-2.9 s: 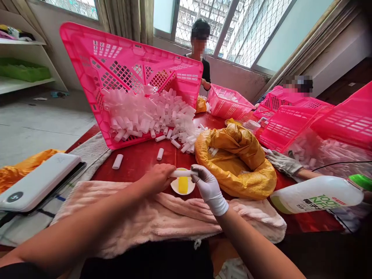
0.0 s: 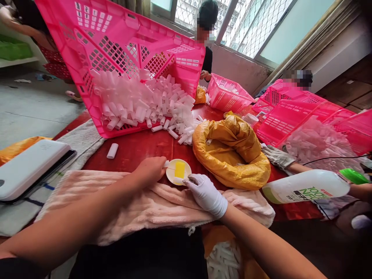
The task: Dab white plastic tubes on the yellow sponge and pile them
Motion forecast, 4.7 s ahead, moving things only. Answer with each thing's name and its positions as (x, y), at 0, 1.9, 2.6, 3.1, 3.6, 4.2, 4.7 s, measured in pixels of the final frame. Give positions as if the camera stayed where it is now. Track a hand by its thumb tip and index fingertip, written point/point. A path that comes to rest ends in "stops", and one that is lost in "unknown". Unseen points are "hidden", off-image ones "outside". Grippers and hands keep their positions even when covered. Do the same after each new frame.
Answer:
translucent plastic cap: (112, 150) (117, 146) (166, 161) (167, 159) (167, 161) (170, 161) (180, 169)
white plastic tube: hidden hidden (214, 141) (184, 165) (183, 174) (187, 166) (188, 166)
left hand: (165, 167)/(163, 167) (115, 151)/(107, 153) (161, 166)/(161, 168) (163, 164)/(162, 165) (164, 164)/(163, 164) (169, 166)/(168, 163) (177, 173)/(175, 172)
right hand: (185, 186)/(181, 184) (265, 231)/(264, 229) (216, 143)/(219, 146) (191, 169)/(182, 163) (190, 179)/(183, 173) (196, 165)/(193, 160) (199, 142)/(197, 151)

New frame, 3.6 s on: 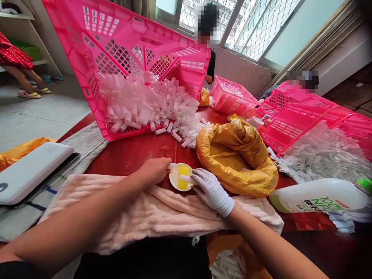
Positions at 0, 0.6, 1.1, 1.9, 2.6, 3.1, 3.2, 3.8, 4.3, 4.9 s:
translucent plastic cap: (171, 166) (174, 166) (186, 174) (205, 191) hidden hidden hidden hidden hidden hidden
white plastic tube: (187, 179) (192, 171) (193, 172) (211, 189) hidden hidden hidden hidden hidden hidden
translucent plastic cap: hidden hidden hidden hidden (178, 143) (168, 171) (167, 169) (169, 167) (168, 168) (171, 167)
white plastic tube: hidden hidden hidden hidden hidden (227, 155) (203, 163) (188, 173) (187, 184) (189, 183)
left hand: (167, 168)/(167, 168) (173, 170)/(172, 168) (181, 178)/(179, 177) (206, 207)/(203, 205) (174, 147)/(174, 145) (164, 175)/(164, 175) (166, 173)/(164, 174) (165, 172)/(164, 171) (165, 171)/(164, 171) (169, 170)/(170, 166)
right hand: (194, 185)/(188, 178) (201, 171)/(198, 165) (204, 147)/(203, 156) (241, 167)/(234, 167) (262, 173)/(257, 169) (223, 159)/(219, 155) (206, 165)/(200, 159) (196, 178)/(188, 173) (192, 190)/(185, 185) (195, 186)/(192, 178)

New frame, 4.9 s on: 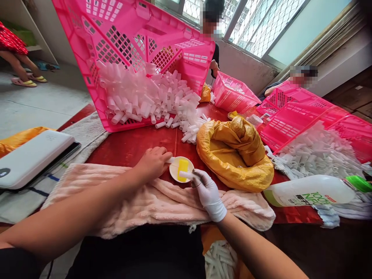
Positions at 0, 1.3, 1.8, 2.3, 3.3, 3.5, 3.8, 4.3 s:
translucent plastic cap: (171, 160) (221, 198) hidden hidden hidden hidden hidden hidden
white plastic tube: (188, 175) (232, 201) hidden hidden hidden hidden hidden hidden
white plastic tube: hidden hidden hidden hidden (187, 162) (187, 164) (188, 168) (185, 175)
left hand: (169, 163)/(169, 159) (192, 179)/(192, 177) (183, 141)/(184, 143) (168, 160)/(168, 161) (169, 163)/(167, 162) stops
right hand: (193, 178)/(191, 171) (260, 185)/(249, 186) unknown

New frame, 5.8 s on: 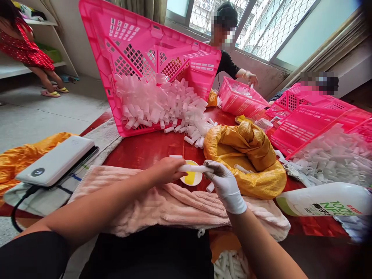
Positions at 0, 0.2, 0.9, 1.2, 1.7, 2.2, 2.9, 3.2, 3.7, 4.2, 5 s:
yellow sponge on a thin stick: (189, 177) (189, 177) (189, 177) (189, 177) (189, 177) (189, 177) (197, 166) (195, 166) (194, 171) stops
translucent plastic cap: (183, 168) (184, 170) (192, 171) (193, 188) hidden hidden hidden hidden hidden hidden hidden
white plastic tube: (199, 168) (199, 170) (200, 168) (201, 186) hidden hidden hidden hidden hidden hidden hidden
translucent plastic cap: (176, 157) (176, 157) (176, 157) (176, 157) (181, 155) (180, 162) (179, 158) (179, 160) (179, 162) stops
white plastic tube: (210, 187) (210, 187) (210, 187) (210, 187) (210, 187) (214, 179) (210, 181) (216, 172) (206, 171) (203, 162) (198, 165)
left hand: (186, 175)/(183, 171) (186, 177)/(183, 174) (190, 174)/(186, 172) (197, 198)/(196, 194) (174, 156)/(174, 157) (177, 167)/(176, 166) (179, 163)/(177, 163) (175, 162)/(178, 162) (173, 166)/(175, 166) stops
right hand: (205, 172)/(207, 165) (203, 173)/(206, 166) (212, 143)/(208, 152) (219, 164)/(213, 169) (254, 223)/(251, 217) (214, 182)/(213, 177) (212, 181)/(210, 179) (218, 172)/(217, 171) (205, 170)/(204, 168) (207, 164)/(203, 159) (202, 167)/(199, 164)

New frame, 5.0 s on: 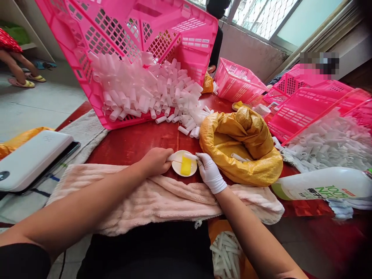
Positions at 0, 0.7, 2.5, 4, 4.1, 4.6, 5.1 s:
translucent plastic cap: hidden hidden (172, 154) (174, 158) (175, 158) (177, 160) (178, 162)
white plastic tube: (239, 158) (239, 158) (235, 148) (191, 163) (192, 161) stops
left hand: (169, 162)/(168, 161) (169, 161)/(170, 159) (168, 156)/(166, 156) (171, 161)/(170, 159) (172, 161)/(171, 159) (178, 164)/(174, 163) (179, 166)/(174, 165)
right hand: (197, 159)/(194, 155) (199, 161)/(198, 157) (234, 142)/(235, 142) (201, 165)/(199, 159) (200, 164)/(199, 158) (201, 157)/(201, 151) (199, 159)/(198, 154)

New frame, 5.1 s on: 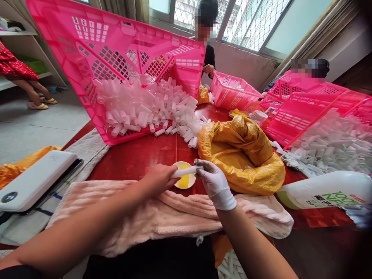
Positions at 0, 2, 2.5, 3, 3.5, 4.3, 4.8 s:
translucent plastic cap: hidden (182, 142) (171, 169) (171, 168) (174, 167) (194, 190) hidden
white plastic tube: hidden hidden (189, 171) (188, 177) (186, 167) (202, 189) hidden
translucent plastic cap: hidden (157, 144) (157, 144) (157, 144) (149, 157) (145, 180) (148, 176)
left hand: (178, 178)/(174, 176) (181, 148)/(181, 146) (172, 174)/(169, 173) (171, 173)/(169, 172) (176, 172)/(170, 170) (198, 199)/(198, 192) (168, 153)/(171, 154)

